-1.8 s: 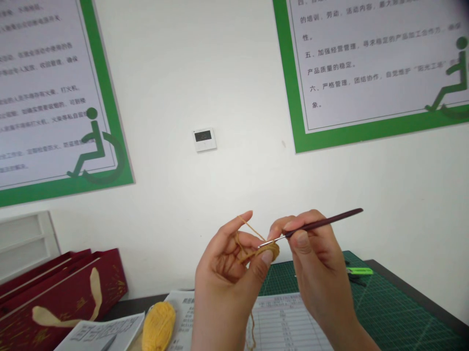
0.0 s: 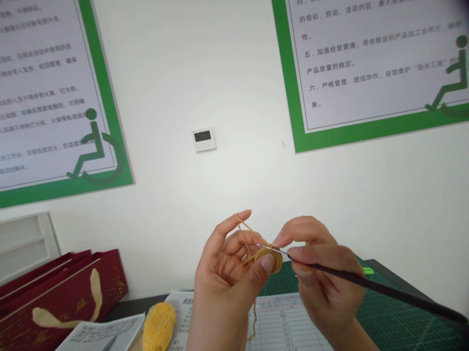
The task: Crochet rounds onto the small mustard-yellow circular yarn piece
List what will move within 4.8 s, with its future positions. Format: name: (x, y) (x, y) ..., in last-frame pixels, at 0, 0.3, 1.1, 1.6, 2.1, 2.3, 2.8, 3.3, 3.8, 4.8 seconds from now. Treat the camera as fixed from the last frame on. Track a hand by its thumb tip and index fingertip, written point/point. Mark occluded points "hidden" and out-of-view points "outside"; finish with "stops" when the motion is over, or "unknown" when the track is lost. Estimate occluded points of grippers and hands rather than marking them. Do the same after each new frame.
crochet hook with maroon handle: (344, 276) (310, 263) (289, 233) (330, 277) (296, 228) (306, 228) (326, 223) (359, 253) (330, 255) (319, 226)
small mustard-yellow crocheted circle: (270, 260) (270, 260) (268, 258) (277, 271) (273, 264) (270, 258) (269, 255) (267, 253) (266, 258) (265, 254)
left hand: (277, 252)/(249, 213) (276, 251)/(243, 209) (269, 246)/(240, 207) (279, 258)/(261, 216) (273, 251)/(249, 211) (273, 248)/(247, 212) (272, 247)/(246, 213) (271, 246)/(247, 214) (271, 248)/(243, 210) (264, 241)/(227, 203)
right hand: (292, 260)/(291, 257) (283, 262)/(286, 265) (280, 226)/(285, 245) (289, 264)/(289, 267) (296, 219)/(288, 238) (294, 230)/(287, 233) (307, 227)/(300, 230) (297, 247)/(292, 246) (289, 251)/(286, 250) (300, 224)/(292, 235)

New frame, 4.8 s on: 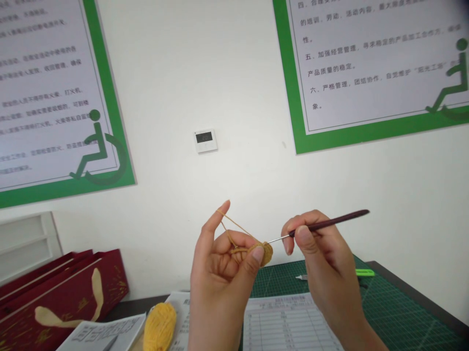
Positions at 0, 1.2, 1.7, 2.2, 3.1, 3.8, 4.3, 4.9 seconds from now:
crochet hook with maroon handle: (317, 226) (298, 292) (301, 231) (309, 226) (336, 231) (320, 264) (346, 262) (316, 286)
small mustard-yellow crocheted circle: (264, 253) (271, 257) (271, 271) (266, 254) (266, 253) (269, 265) (263, 252) (268, 261)
left hand: (263, 241)/(227, 203) (275, 249)/(236, 207) (269, 256)/(249, 209) (271, 246)/(242, 208) (269, 245)/(243, 210) (272, 254)/(243, 209) (267, 244)/(234, 207) (269, 247)/(240, 209)
right hand: (298, 225)/(290, 235) (277, 257)/(270, 270) (304, 221)/(297, 241) (296, 228)/(290, 232) (304, 235)/(298, 238) (281, 258)/(281, 257) (295, 250)/(290, 248) (273, 257)/(272, 265)

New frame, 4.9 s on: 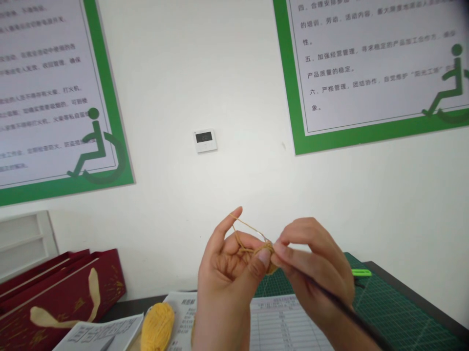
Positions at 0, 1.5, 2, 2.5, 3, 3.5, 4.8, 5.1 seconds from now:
crochet hook with maroon handle: (317, 285) (302, 241) (296, 244) (282, 234) (281, 237) (279, 234) stops
small mustard-yellow crocheted circle: (269, 260) (268, 262) (260, 260) (255, 255) stops
left hand: (270, 247)/(241, 210) (271, 248)/(247, 213) (256, 236)/(241, 216) (248, 235)/(228, 215) (246, 235)/(226, 215) (244, 235)/(222, 217) stops
right hand: (274, 257)/(274, 264) (275, 237)/(277, 241) (269, 243)/(272, 245) (261, 261)/(266, 256) (259, 262)/(265, 257) (259, 261)/(258, 257) (260, 256)/(263, 256) (259, 257)/(264, 256)

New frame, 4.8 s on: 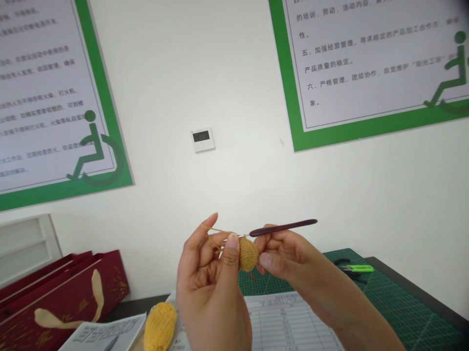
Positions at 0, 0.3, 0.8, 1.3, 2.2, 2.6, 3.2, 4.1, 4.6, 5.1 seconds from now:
crochet hook with maroon handle: (271, 230) (272, 231) (275, 232) (277, 234) (281, 237) (285, 239) (287, 241) (288, 244) stops
small mustard-yellow crocheted circle: (247, 254) (248, 255) (250, 257) (251, 256) (254, 255) (255, 257) (257, 257) (259, 259) stops
left hand: (237, 235)/(215, 218) (237, 237)/(216, 220) (238, 238)/(216, 220) (243, 237)/(221, 220) (245, 238)/(226, 220) (247, 239)/(227, 221) (247, 241)/(229, 222) (250, 242)/(233, 222) (249, 243)/(235, 223) (254, 243)/(241, 224)
right hand: (255, 256)/(259, 255) (253, 257)/(260, 255) (255, 256)/(261, 254) (258, 255)/(266, 254) (260, 251)/(265, 254) (261, 252)/(270, 256) (261, 249)/(268, 257) (261, 252)/(264, 259) (261, 249)/(265, 256) (261, 250)/(267, 257)

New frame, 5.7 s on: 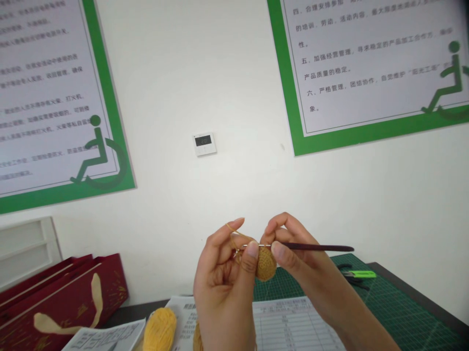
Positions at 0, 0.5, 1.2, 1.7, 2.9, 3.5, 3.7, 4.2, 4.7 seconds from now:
crochet hook with maroon handle: (297, 247) (292, 231) (317, 223) (353, 285) (306, 283) (299, 229) (296, 230) (274, 227) (276, 227)
small mustard-yellow crocheted circle: (265, 263) (270, 255) (271, 259) (266, 257) (272, 263) (273, 259) (272, 254) (252, 254) (253, 254)
left hand: (254, 242)/(239, 223) (275, 252)/(247, 216) (274, 252)/(249, 217) (272, 250)/(244, 215) (278, 256)/(256, 216) (275, 251)/(251, 214) (273, 244)/(249, 214) (245, 237)/(226, 220) (245, 238)/(226, 222)
right hand: (270, 243)/(268, 241) (278, 231)/(275, 236) (307, 225)/(298, 232) (282, 263)/(283, 257) (281, 261)/(277, 268) (288, 225)/(285, 237) (277, 228)/(278, 239) (259, 248)/(261, 249) (260, 253)/(263, 253)

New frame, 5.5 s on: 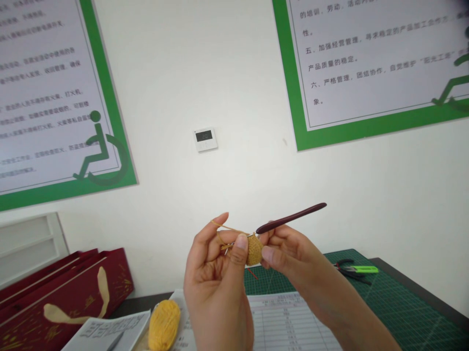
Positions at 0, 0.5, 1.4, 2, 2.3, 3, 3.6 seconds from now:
crochet hook with maroon handle: (277, 223) (281, 226) (286, 229) (288, 231) (289, 232) (291, 234) (292, 237)
left hand: (245, 235)/(226, 218) (246, 237)/(226, 218) (247, 236)/(229, 218) (248, 237)/(231, 220) (250, 238)/(232, 221) (252, 239)/(234, 221) (254, 240)/(238, 223)

